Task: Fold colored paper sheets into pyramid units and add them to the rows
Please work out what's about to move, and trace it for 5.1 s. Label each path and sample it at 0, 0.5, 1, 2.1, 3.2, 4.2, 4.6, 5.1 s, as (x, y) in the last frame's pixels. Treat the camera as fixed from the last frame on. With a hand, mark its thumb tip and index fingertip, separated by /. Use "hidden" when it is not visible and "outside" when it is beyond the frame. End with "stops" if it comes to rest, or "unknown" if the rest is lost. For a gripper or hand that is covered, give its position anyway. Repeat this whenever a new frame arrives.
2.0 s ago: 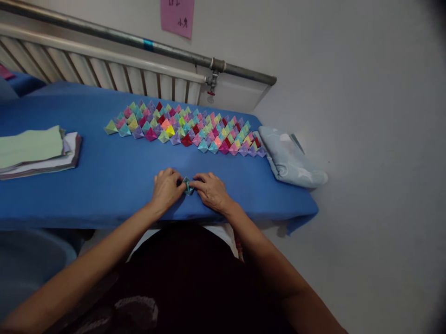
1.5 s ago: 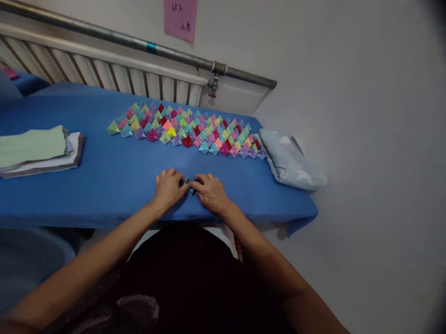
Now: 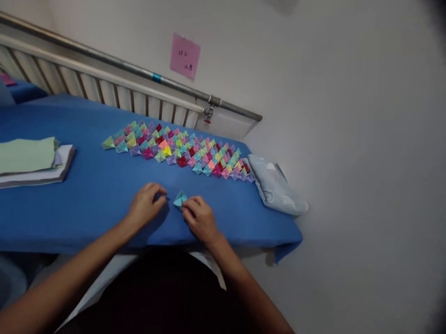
light blue origami unit: (180, 199) (188, 170) stops
light green paper sheet: (25, 155) (25, 155) (25, 155) (25, 155) (25, 155) (1, 158) (19, 161) (127, 194)
left hand: (162, 196)/(166, 195) (175, 175)/(177, 178) (179, 175)/(182, 177) (182, 177)/(185, 172) (177, 179)/(179, 181) (44, 166)/(45, 169) (39, 169)/(41, 175) (120, 207)/(129, 206)
right hand: (183, 207)/(179, 207) (190, 171)/(186, 172) (190, 170)/(186, 170) (185, 177)/(184, 172) (183, 181)/(182, 183) (184, 180)/(181, 181) (180, 178)/(179, 180) (181, 185)/(177, 185)

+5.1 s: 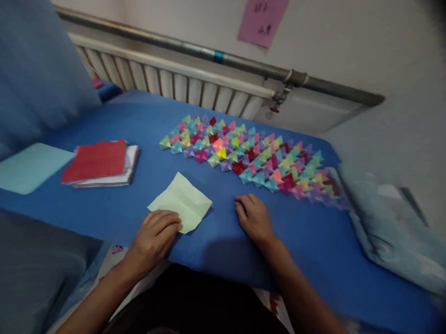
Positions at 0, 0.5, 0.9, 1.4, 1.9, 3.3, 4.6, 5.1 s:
light green paper sheet: (180, 202) (195, 215) (199, 218) (199, 220) (197, 218) (206, 225) (214, 231) (210, 231)
left hand: (176, 229)/(184, 228) (184, 242)/(190, 243) (204, 224)/(207, 204) (200, 210)/(203, 197) (182, 208)/(185, 200) (182, 235)/(190, 231) (218, 251)/(219, 241) (208, 250)/(213, 246)
right hand: (238, 203)/(232, 200) (227, 223)/(211, 216) (223, 222)/(210, 216) (224, 222)/(211, 216) (228, 220)/(217, 212) (227, 249)/(219, 248) (232, 245)/(225, 239) (234, 251)/(226, 246)

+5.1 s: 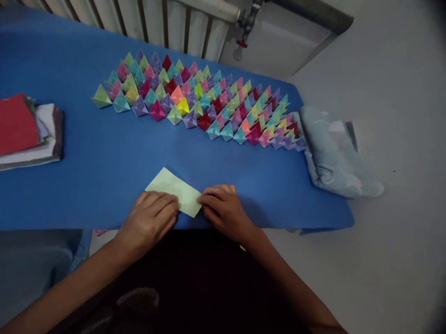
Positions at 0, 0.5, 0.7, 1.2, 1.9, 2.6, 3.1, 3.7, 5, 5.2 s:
light green paper sheet: (176, 192) (175, 187) (175, 187) (174, 188) (176, 186) (186, 204) (188, 195) (191, 192) (189, 186) (188, 186)
left hand: (177, 210)/(182, 205) (181, 202)/(179, 204) (181, 201)/(176, 203) (174, 200)/(179, 197) (179, 205)/(185, 198) (169, 184)/(173, 180) (179, 195)/(187, 195) (182, 204)/(188, 202) (183, 194)/(178, 197) (178, 195)/(184, 191)
right hand: (204, 204)/(197, 201) (203, 197)/(202, 198) (203, 194)/(204, 198) (204, 196)/(206, 198) (204, 201)/(204, 203) (184, 190)/(181, 174) (195, 192)/(184, 173) (211, 198)/(205, 200) (210, 195)/(210, 199) (211, 196)/(207, 194)

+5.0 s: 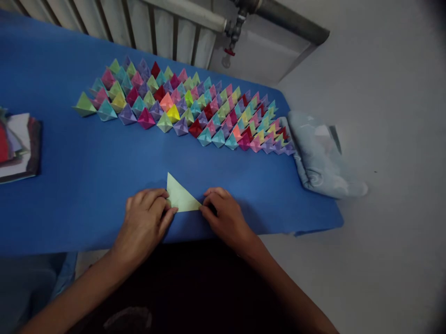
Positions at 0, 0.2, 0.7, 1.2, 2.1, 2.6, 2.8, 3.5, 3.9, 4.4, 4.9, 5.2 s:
light green paper sheet: (180, 197) (180, 197) (178, 197) (182, 184) (179, 205) (192, 209) (183, 217) (173, 225) (178, 229) (183, 210) (182, 201) (184, 200)
left hand: (174, 205)/(169, 209) (169, 206)/(176, 201) (166, 208)/(174, 200) (170, 193)/(168, 192) (164, 203)/(164, 206) (174, 205)/(172, 208) (174, 196)/(171, 201) (171, 202)/(158, 207) (178, 201)/(169, 214) (179, 206)/(173, 209) (171, 195)/(173, 190) (172, 198)/(184, 201)
right hand: (203, 204)/(203, 208) (204, 205)/(199, 204) (195, 207)/(197, 212) (189, 202)/(200, 209) (186, 189)/(189, 164) (180, 205)/(177, 199) (183, 200)/(176, 196) (190, 217)/(173, 218) (180, 217)/(177, 196) (187, 200)/(185, 196) (190, 193)/(183, 192) (197, 198)/(186, 197)

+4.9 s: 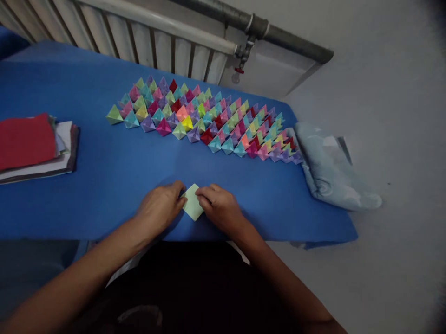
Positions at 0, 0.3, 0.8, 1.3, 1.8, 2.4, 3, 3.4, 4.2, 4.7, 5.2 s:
left hand: (183, 196)/(185, 191) (185, 199)/(195, 202) (186, 208)/(193, 201) (185, 201)/(186, 202) (186, 200)/(184, 201) (185, 197)/(179, 199) (183, 202)/(196, 203) (184, 208)/(195, 203) (188, 207)/(190, 207) (186, 208)/(190, 201) (182, 200)/(185, 201)
right hand: (201, 195)/(193, 194) (207, 201)/(196, 200) (202, 213)/(198, 201) (205, 201)/(202, 200) (205, 200)/(204, 202) (205, 197)/(209, 202) (211, 198)/(213, 198) (201, 207)/(193, 203) (203, 204)/(195, 201) (195, 202)/(191, 203) (195, 200)/(192, 201)

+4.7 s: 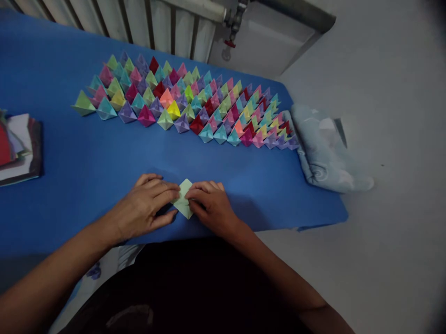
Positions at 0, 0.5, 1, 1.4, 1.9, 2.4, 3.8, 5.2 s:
light green paper sheet: (185, 199) (184, 198) (184, 199) (184, 199) (184, 199) (183, 199) (191, 175) (191, 187)
left hand: (177, 207)/(182, 199) (173, 198)/(176, 198) (174, 192)/(171, 196) (175, 192)/(171, 196) (174, 191)/(170, 196) (174, 192)/(179, 190) (187, 181)/(172, 186) (180, 183)/(183, 186)
right hand: (188, 198)/(183, 199) (187, 197)/(184, 198) (186, 194)/(187, 197) (187, 191)/(188, 197) (188, 191)/(188, 194) (187, 193)/(182, 187) (199, 187)/(194, 180) (197, 186)/(192, 186)

